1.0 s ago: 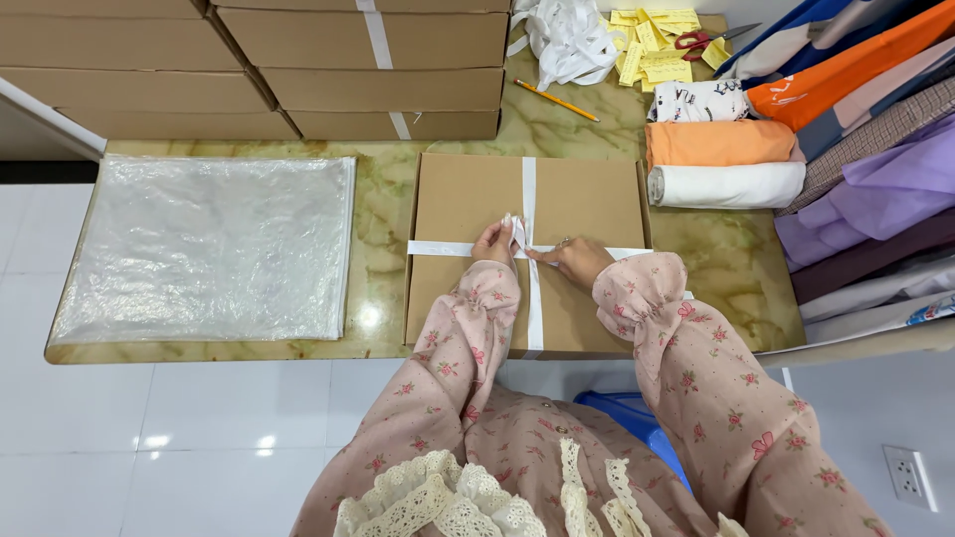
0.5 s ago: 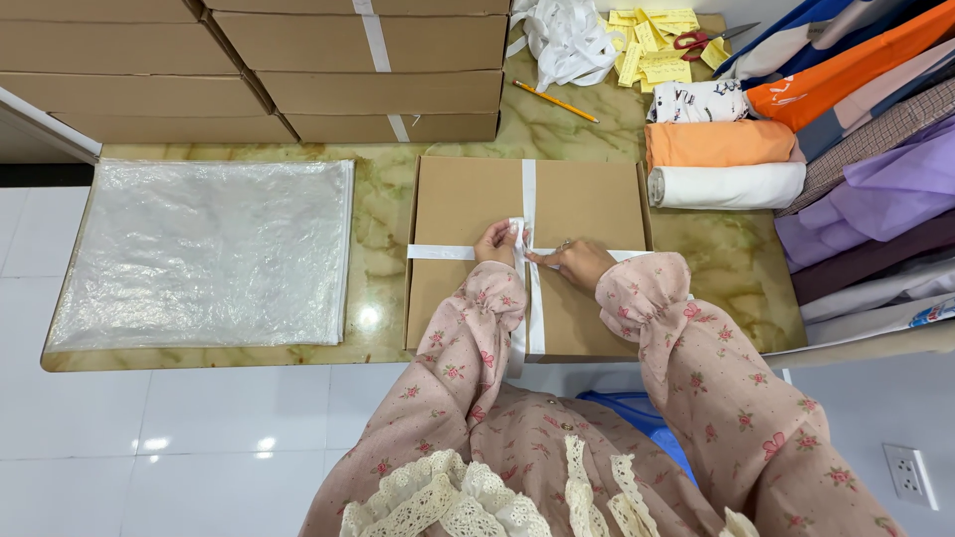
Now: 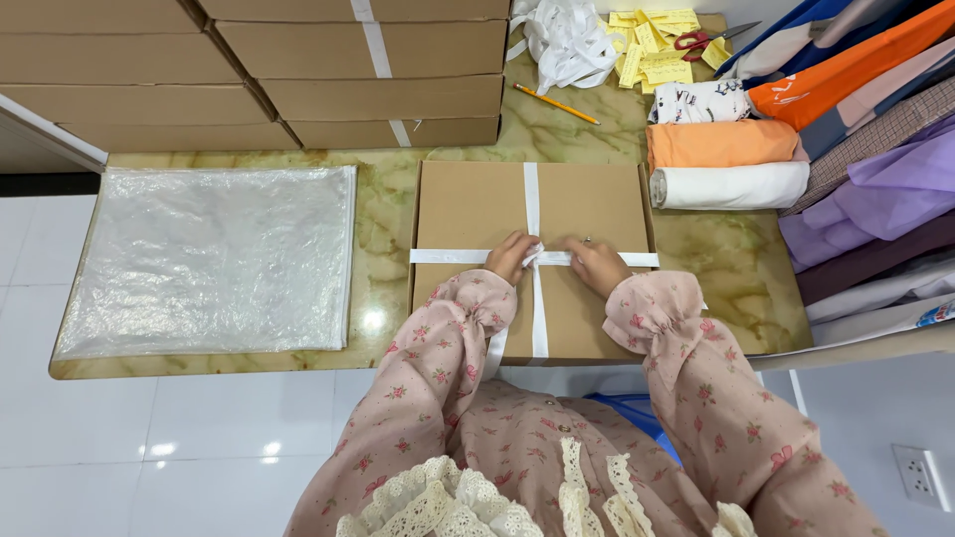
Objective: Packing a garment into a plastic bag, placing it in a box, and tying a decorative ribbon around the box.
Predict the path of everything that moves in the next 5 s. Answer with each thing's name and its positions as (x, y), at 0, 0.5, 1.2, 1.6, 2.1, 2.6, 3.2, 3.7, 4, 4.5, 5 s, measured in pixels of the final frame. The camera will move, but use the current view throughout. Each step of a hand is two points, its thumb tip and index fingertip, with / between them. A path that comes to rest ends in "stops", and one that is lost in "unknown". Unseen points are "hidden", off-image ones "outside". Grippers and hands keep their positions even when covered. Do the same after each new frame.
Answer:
left hand: (530, 250)/(543, 240) (529, 252)/(542, 249) (533, 253)/(540, 239) (520, 258)/(528, 232) (526, 238)/(530, 223) (526, 246)/(535, 236) (530, 242)/(515, 222) (539, 239)/(541, 233) (540, 236)/(536, 214) (535, 235)/(529, 221) (536, 232)/(532, 221)
right hand: (574, 259)/(558, 247) (580, 261)/(573, 247) (565, 239)/(560, 253) (564, 226)/(557, 223) (544, 233)/(540, 227) (541, 241)/(544, 241) (539, 233)/(554, 220) (539, 228)/(545, 222) (530, 233)/(537, 226) (547, 213)/(538, 227) (537, 227)/(531, 228)

